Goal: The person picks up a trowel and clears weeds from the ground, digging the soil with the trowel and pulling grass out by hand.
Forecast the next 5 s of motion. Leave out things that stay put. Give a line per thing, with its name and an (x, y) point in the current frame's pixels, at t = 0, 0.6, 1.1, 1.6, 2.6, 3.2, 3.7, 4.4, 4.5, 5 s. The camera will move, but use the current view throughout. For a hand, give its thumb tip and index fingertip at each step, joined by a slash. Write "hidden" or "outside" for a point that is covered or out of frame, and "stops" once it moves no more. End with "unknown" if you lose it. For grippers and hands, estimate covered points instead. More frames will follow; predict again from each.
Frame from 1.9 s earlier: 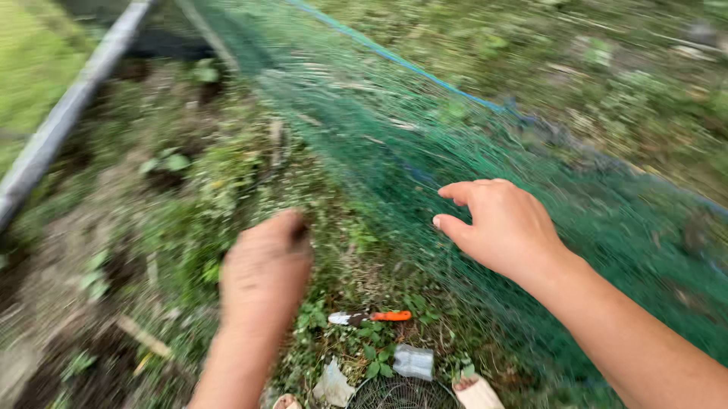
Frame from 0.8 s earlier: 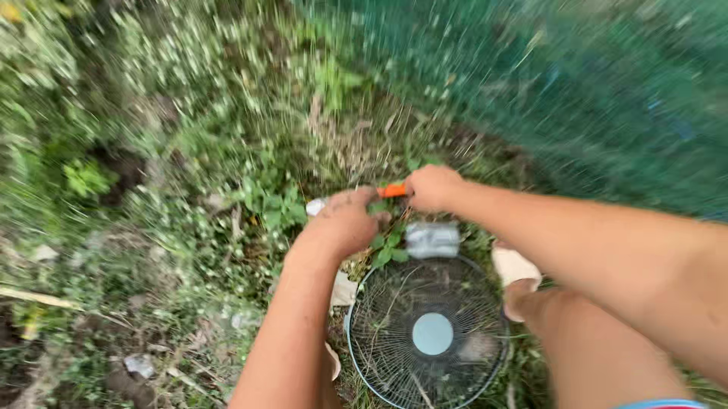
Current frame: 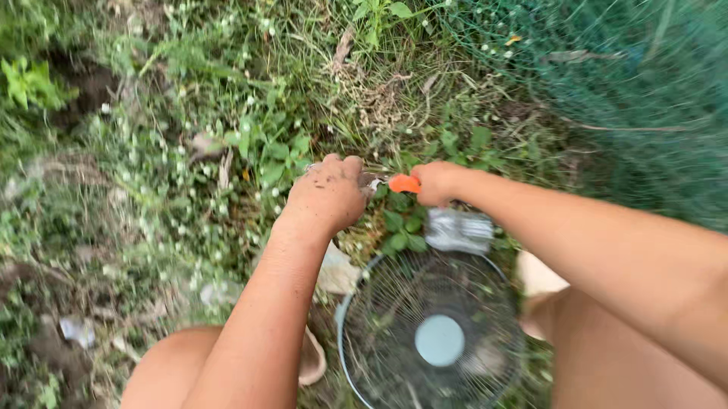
trowel with orange and black handle: (389, 183) (383, 351) hidden outside outside (84, 237) (121, 264) (114, 260) (106, 260) (131, 237)
flat gray piece of weathered wood: hidden (140, 161) (140, 161) (140, 161) (140, 161) (140, 161) (140, 161) (149, 226) (137, 232) (126, 259)
left hand: (368, 197)/(352, 178) (210, 398)/(190, 322) outside outside (70, 322)/(69, 308) (136, 211)/(134, 204) (155, 214)/(125, 184) (134, 237)/(153, 215) (104, 246)/(128, 243) (118, 259)/(138, 241)
right hand: (426, 201)/(415, 188) (436, 408)/(472, 277) outside outside (13, 322)/(47, 297) (156, 238)/(122, 213) (168, 291)/(161, 253) (178, 274)/(169, 235) (177, 271)/(166, 229) (208, 237)/(198, 206)

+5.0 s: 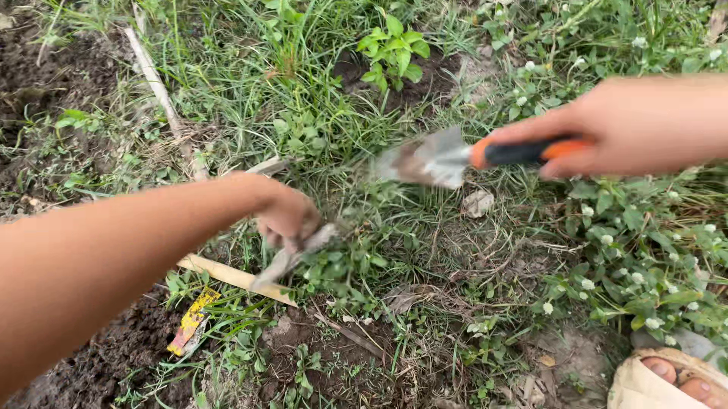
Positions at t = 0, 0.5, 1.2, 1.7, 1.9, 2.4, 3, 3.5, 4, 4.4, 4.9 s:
trowel with orange and black handle: (478, 155) (571, 149) (536, 158) (455, 170) (533, 133) (466, 198) (439, 188) (504, 189) (629, 139) (479, 177) (466, 176)
flat gray piece of weathered wood: (293, 254) (318, 252) stops
clump of grass and weeds with roots: hidden (384, 140) (373, 139) (389, 126) (384, 124) (372, 128) (357, 128) (398, 171) (383, 129) (392, 114) (391, 124)
left hand: (299, 247)/(314, 229) (400, 161)/(373, 106) (375, 133)/(364, 131) (393, 131)/(380, 143) (392, 126)/(381, 136) (375, 120)/(368, 133) (372, 130)/(361, 132) (405, 155)/(391, 165) (374, 108)/(369, 102) (382, 122)/(385, 119) (380, 133)/(379, 128)
right hand: (558, 174)/(510, 146) (683, 167)/(638, 134) (604, 181)/(560, 146) (488, 212)/(460, 164) (592, 160)/(547, 118) (498, 242)/(478, 189) (506, 222)/(483, 180) (575, 227)/(536, 191) (543, 177)/(511, 152) (509, 218)/(483, 164) (490, 206)/(473, 168)

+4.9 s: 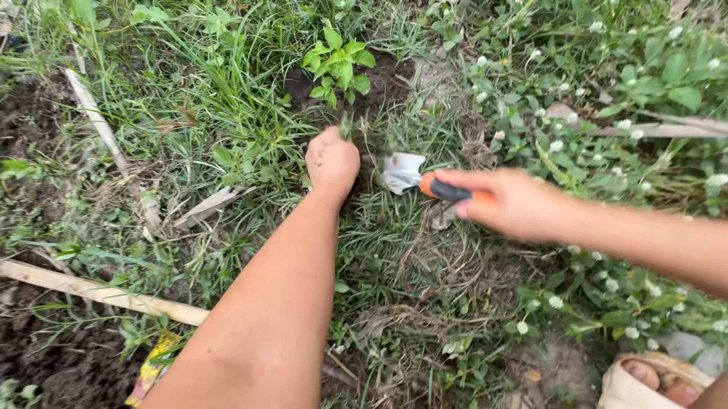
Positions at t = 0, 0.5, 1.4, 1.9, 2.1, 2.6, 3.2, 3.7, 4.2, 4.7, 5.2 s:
trowel with orange and black handle: (427, 184) (451, 139) (379, 200) (371, 219) (430, 167) (358, 202) (362, 183) (391, 172) (567, 175) (480, 219) (457, 251)
clump of grass and weeds with roots: (353, 134) (344, 189) (294, 189) (304, 182) (264, 173) (292, 149) (301, 172) (309, 180) (307, 197) (354, 219) (351, 207)
left hand: (342, 145)/(341, 140) (327, 170)/(337, 173) (283, 165)/(273, 175) (285, 190)/(283, 190) (247, 169)/(256, 175) (292, 156)/(276, 162) (279, 173)/(282, 174) (291, 172)/(294, 177) (303, 196)/(310, 160) (342, 225)/(350, 203) (342, 209)/(350, 198)
right hand: (454, 214)/(434, 175) (519, 172)/(473, 129) (438, 232)/(403, 197) (400, 253)/(372, 205) (469, 191)/(415, 180) (395, 235)/(369, 195) (406, 195)/(380, 169) (482, 185)/(400, 158) (580, 224)/(543, 181) (553, 259)/(498, 216) (498, 300)/(467, 238)

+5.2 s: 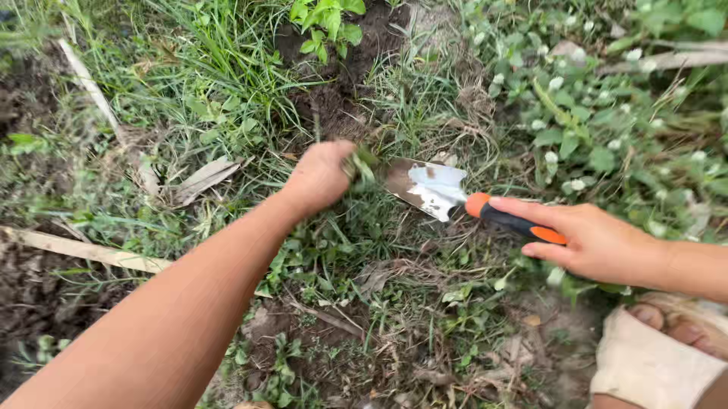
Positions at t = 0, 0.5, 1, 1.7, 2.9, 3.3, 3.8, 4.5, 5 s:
trowel with orange and black handle: (472, 204) (447, 196) (475, 159) (477, 136) (433, 102) (371, 168) (350, 172) (398, 131) (417, 75)
clump of grass and weeds with roots: (361, 166) (370, 168) (368, 174) (319, 173) (309, 158) (252, 221) (298, 133) (250, 156) (225, 166)
left hand: (351, 168)/(359, 157) (365, 173)/(365, 142) (363, 167)/(354, 148) (336, 177)/(339, 171) (290, 158)/(302, 148) (265, 199)/(273, 209) (267, 169)/(270, 147) (229, 166)/(228, 168) (234, 134)/(235, 112)
right hand: (515, 253)/(482, 191) (520, 245)/(487, 204) (588, 184)/(544, 143) (561, 161)/(516, 121) (546, 99)/(469, 79) (425, 214)/(384, 164) (379, 205)/(335, 157) (479, 143)/(429, 115) (493, 81)/(448, 51)

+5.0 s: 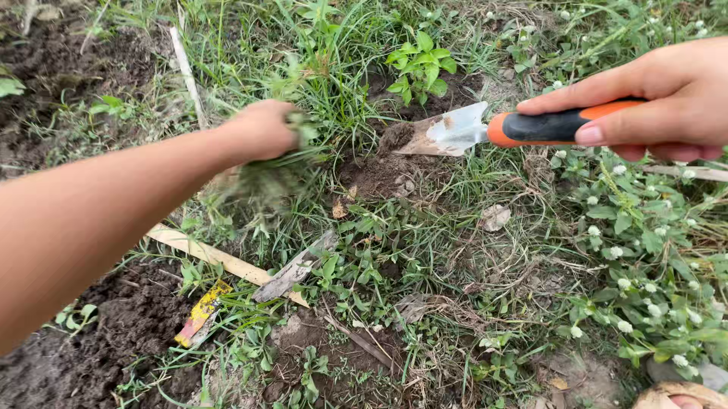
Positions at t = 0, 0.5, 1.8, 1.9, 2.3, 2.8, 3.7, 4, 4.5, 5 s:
trowel with orange and black handle: (495, 131) (424, 196) (433, 110) (435, 149) (410, 215) (508, 166) (372, 175) (398, 175) (495, 114) (690, 152)
clump of grass and weeds with roots: (276, 165) (383, 107) (244, 177) (258, 161) (328, 171) (330, 166) (249, 174) (250, 158) (439, 57) hidden
left hand: (297, 138)/(299, 120) (378, 113)/(377, 94) (251, 163)/(251, 160) (252, 146)/(243, 142) (352, 173)/(317, 159) (322, 173)/(323, 161) (254, 151)/(248, 148) (231, 161)/(230, 149) (435, 18)/(445, 26) (508, 101)/(514, 80)
right hand: (564, 151)/(526, 119) (435, 250)/(436, 197) (470, 156)/(455, 98) (478, 171)/(455, 121) (430, 265)/(419, 208) (580, 195)/(529, 156) (409, 208)/(381, 150) (425, 219)/(413, 158) (497, 161)/(494, 137) (583, 161)/(675, 161)

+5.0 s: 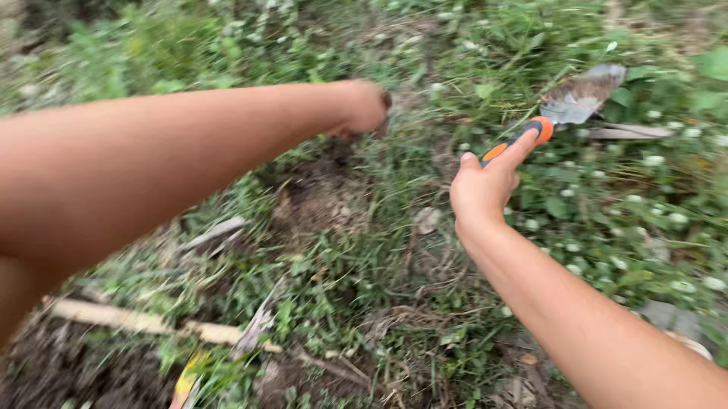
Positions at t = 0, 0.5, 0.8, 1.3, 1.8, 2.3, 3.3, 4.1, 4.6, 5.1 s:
trowel with orange and black handle: (543, 127) (254, 239) (308, 195) (283, 158) (352, 185) (368, 194) (403, 213) (387, 243) (336, 240) (337, 238)
flat gray piece of weathered wood: (259, 322) (259, 322) (259, 322) (259, 322) (216, 288) (446, 154) (429, 147) stops
small bunch of leafy weeds: hidden hidden hidden hidden hidden (286, 301) (323, 270) (264, 328) (253, 284) (264, 235)
left hand: (384, 133)/(386, 111) (132, 288)/(109, 263) (269, 290)/(211, 229) (247, 253)/(253, 249) (225, 253)/(235, 260) (325, 220)/(317, 227) (316, 273)/(312, 274) (246, 316)/(249, 307) (236, 298)/(234, 275) (250, 240)/(248, 217)
right hand: (465, 162)/(537, 138) (310, 272)/(294, 225) (358, 206)/(341, 178) (336, 175)/(318, 142) (410, 173)/(390, 160) unknown

